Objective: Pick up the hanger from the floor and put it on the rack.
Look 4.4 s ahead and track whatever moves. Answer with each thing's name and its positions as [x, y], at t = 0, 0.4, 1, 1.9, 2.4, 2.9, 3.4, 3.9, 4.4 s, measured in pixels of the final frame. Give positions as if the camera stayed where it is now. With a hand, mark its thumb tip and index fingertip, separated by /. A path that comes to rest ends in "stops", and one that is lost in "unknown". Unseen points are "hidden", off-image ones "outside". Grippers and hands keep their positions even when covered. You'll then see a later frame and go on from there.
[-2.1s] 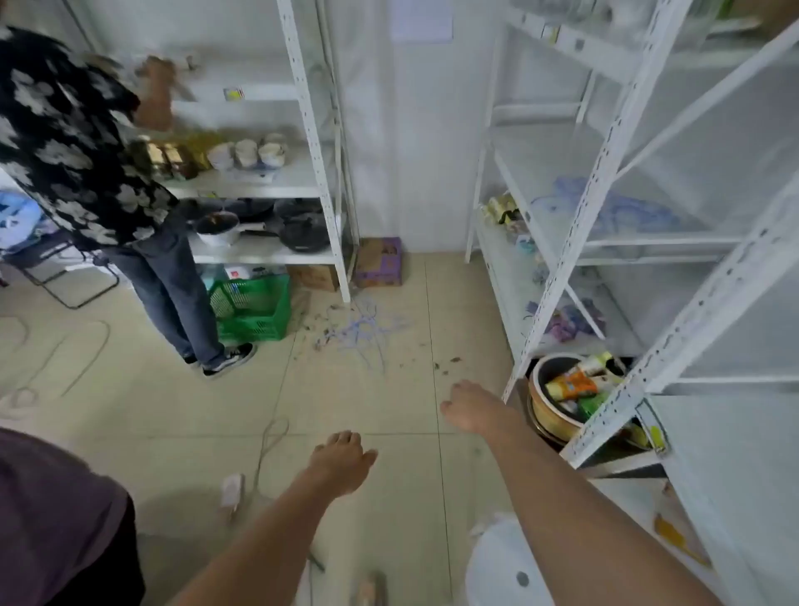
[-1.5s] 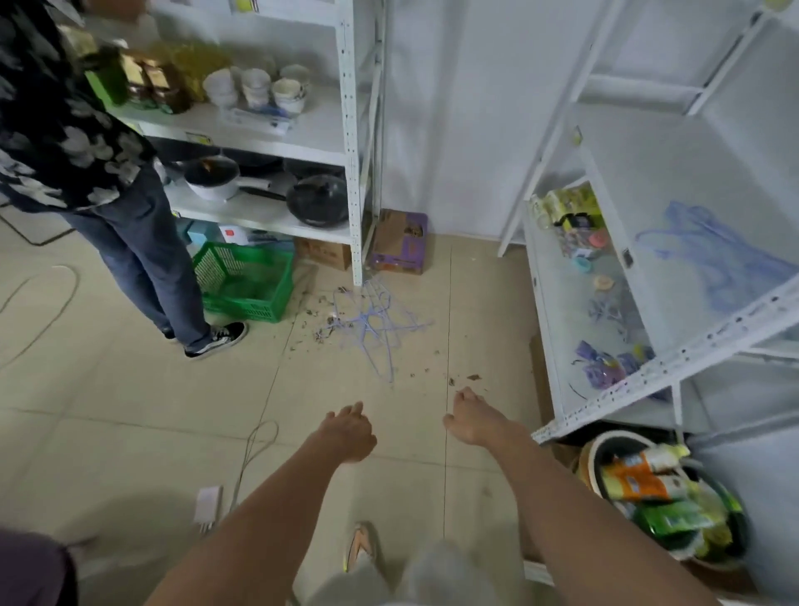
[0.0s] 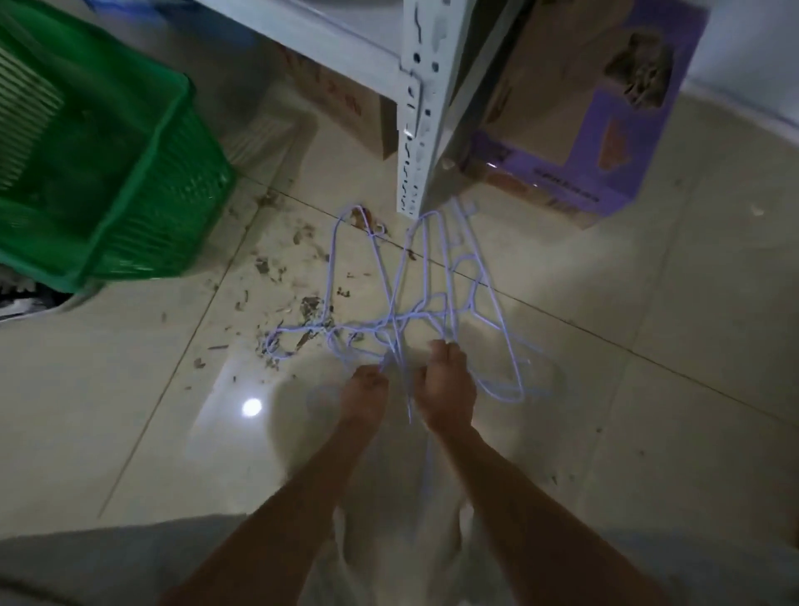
bunch of light purple hangers: [360, 306] [367, 313] [408, 344] [388, 358] [385, 351] [369, 366] [372, 376] [350, 404] hidden
bunch of light purple hangers: [447, 319] [447, 326] [456, 348] [468, 339] [469, 349] [486, 349] [488, 359] [514, 419] hidden
left hand: [380, 379]/[381, 377] [404, 352]/[404, 352] [430, 348]/[448, 359] [383, 406]/[397, 438] [354, 366]/[362, 370] [359, 341]/[377, 332] [370, 350]/[385, 362] [367, 379]/[397, 382] unknown
right hand: [423, 371]/[434, 351] [442, 337]/[446, 335] [429, 335]/[419, 351] [404, 376]/[418, 380] [440, 361]/[429, 367] [478, 342]/[465, 355] [482, 353]/[466, 369] [501, 384]/[503, 415] unknown

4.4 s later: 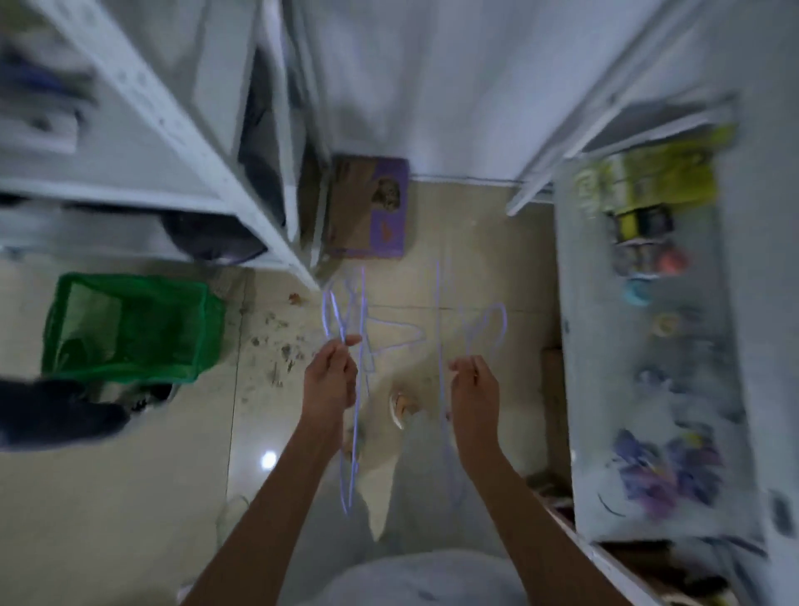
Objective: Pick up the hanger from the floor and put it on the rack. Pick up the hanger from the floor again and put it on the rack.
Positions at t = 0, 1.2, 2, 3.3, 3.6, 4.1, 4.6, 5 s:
bunch of light purple hangers: [350, 381] outside outside hidden hidden hidden hidden hidden
bunch of light purple hangers: [456, 375] outside outside stops
left hand: [343, 348]/[360, 342] outside outside outside/[302, 592] [308, 578]/[293, 547] [329, 445]/[321, 438] [330, 384]/[322, 388] [332, 381]/[330, 387]
right hand: [461, 366]/[451, 381] outside outside [467, 542]/[470, 521] [413, 519]/[423, 507] [396, 398]/[401, 396] [350, 343]/[349, 337] [335, 341]/[338, 338]

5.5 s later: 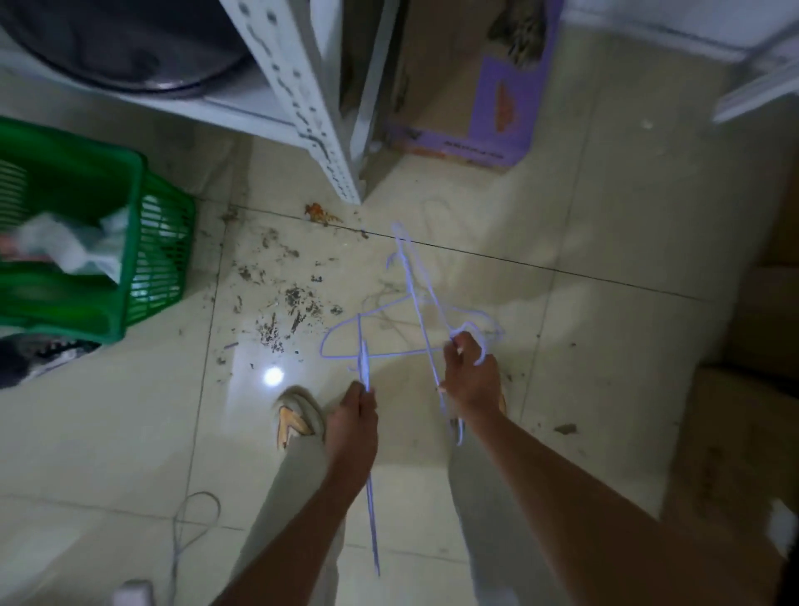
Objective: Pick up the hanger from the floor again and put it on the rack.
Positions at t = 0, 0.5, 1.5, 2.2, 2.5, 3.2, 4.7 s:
light purple wire hanger: [368, 425] [348, 475] outside hidden hidden hidden hidden
light purple wire hanger: [431, 331] [468, 435] outside hidden hidden hidden hidden
left hand: [365, 391]/[369, 412] [295, 422]/[308, 463] unknown
right hand: [449, 344]/[447, 348] [461, 481]/[460, 477] unknown

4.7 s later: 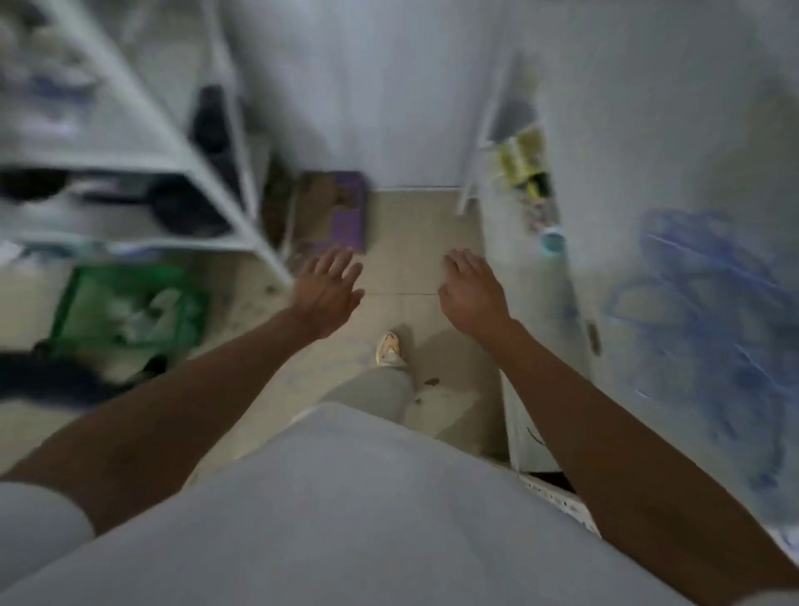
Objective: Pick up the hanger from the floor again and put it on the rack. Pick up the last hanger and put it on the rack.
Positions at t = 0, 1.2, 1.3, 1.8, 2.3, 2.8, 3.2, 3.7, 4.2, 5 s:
light purple wire hanger: hidden [315, 351] [319, 356] [313, 346] [320, 278] [502, 201] [668, 275] [725, 310] stops
left hand: [360, 296]/[357, 270] [280, 371]/[271, 362] [281, 372]/[273, 366] [261, 348]/[259, 358] [257, 254]/[257, 253] [477, 157]/[493, 184] [631, 261]/[637, 274] [712, 282]/[716, 283] [686, 286]/[717, 281] [687, 279]/[706, 278]
right hand: [448, 286]/[449, 262] [338, 340]/[339, 334] [338, 344]/[340, 338] [334, 335]/[335, 333] [362, 274]/[369, 280] [544, 242]/[537, 254] [705, 328]/[686, 326] [750, 352]/[747, 357] [716, 346]/[719, 362] [716, 369]/[716, 369]

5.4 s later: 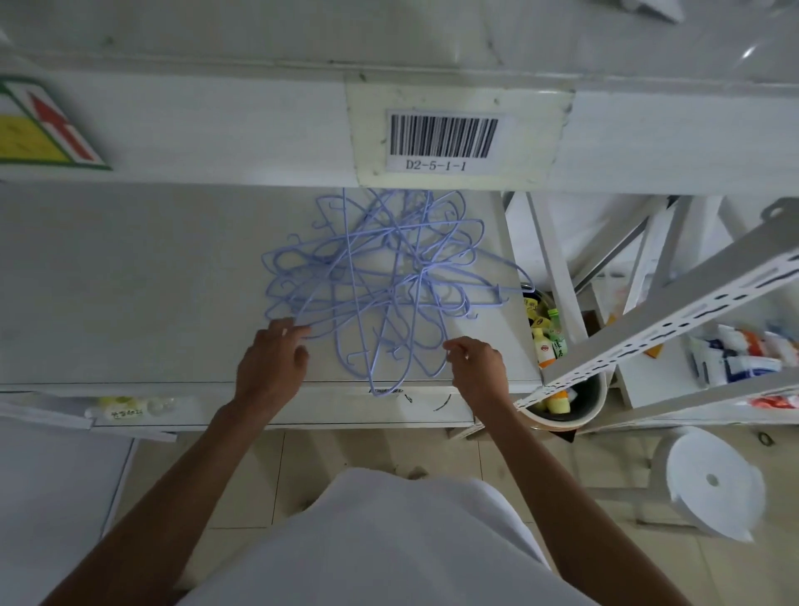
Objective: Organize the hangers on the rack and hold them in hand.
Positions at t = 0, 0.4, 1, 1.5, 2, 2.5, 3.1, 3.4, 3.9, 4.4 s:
light purple wire hanger: [381, 290] [382, 299] [285, 312] [216, 357] [215, 359] [253, 373] [270, 381] [281, 371] [265, 377] [263, 376]
light purple wire hanger: hidden hidden hidden hidden [362, 267] [262, 370] [281, 378] [289, 372] [271, 375] [266, 375]
left hand: [300, 350]/[307, 327] [317, 385]/[310, 340] [269, 257]/[300, 268] [237, 313]/[243, 319] [219, 309]/[236, 310] [224, 301]/[272, 314] [288, 348]/[304, 334] [279, 328]/[309, 327] [273, 329]/[300, 329] [276, 333]/[300, 318]
right hand: [460, 347]/[444, 343] [408, 307]/[423, 299] [281, 345]/[288, 326] [391, 301]/[390, 286] [407, 226]/[415, 233] [247, 362]/[250, 354] [271, 390]/[270, 384] [414, 288]/[414, 284] [422, 293]/[412, 264] [391, 277]/[376, 263]

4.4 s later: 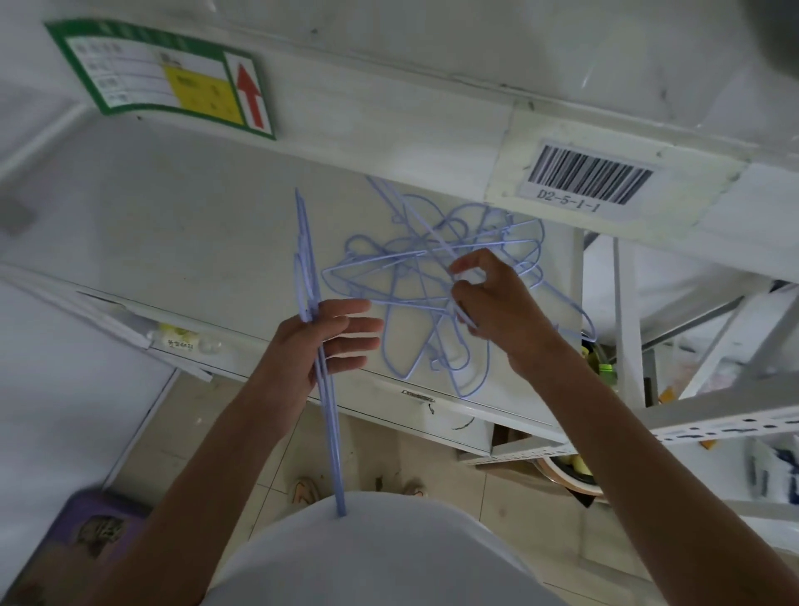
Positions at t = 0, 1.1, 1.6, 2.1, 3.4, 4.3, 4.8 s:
light purple wire hanger: [318, 350] [307, 378] [293, 375] [250, 362] [282, 361] [292, 349] [181, 435]
light purple wire hanger: [322, 350] [312, 378] [297, 376] [254, 364] [285, 361] [295, 349] [185, 434]
light purple wire hanger: [437, 250] [327, 379] [309, 377] [270, 364] [295, 361] [300, 350] [191, 433]
bunch of light purple hangers: [431, 272] [431, 272] [438, 267] [486, 281] [289, 361] [297, 350] [183, 437]
bunch of light purple hangers: [459, 312] [459, 312] [459, 312] [459, 312] [459, 312] [450, 259] [326, 320]
left hand: [341, 314]/[366, 306] [310, 333]/[338, 330] [304, 334]/[329, 335] [268, 341]/[290, 351] [287, 339]/[310, 341] [298, 312]/[320, 314] unknown
right hand: [460, 290]/[449, 272] [485, 287]/[495, 292] [500, 279]/[489, 290] [548, 306]/[556, 306] [492, 288]/[493, 264] [486, 299]/[501, 306] [382, 355]/[389, 379]

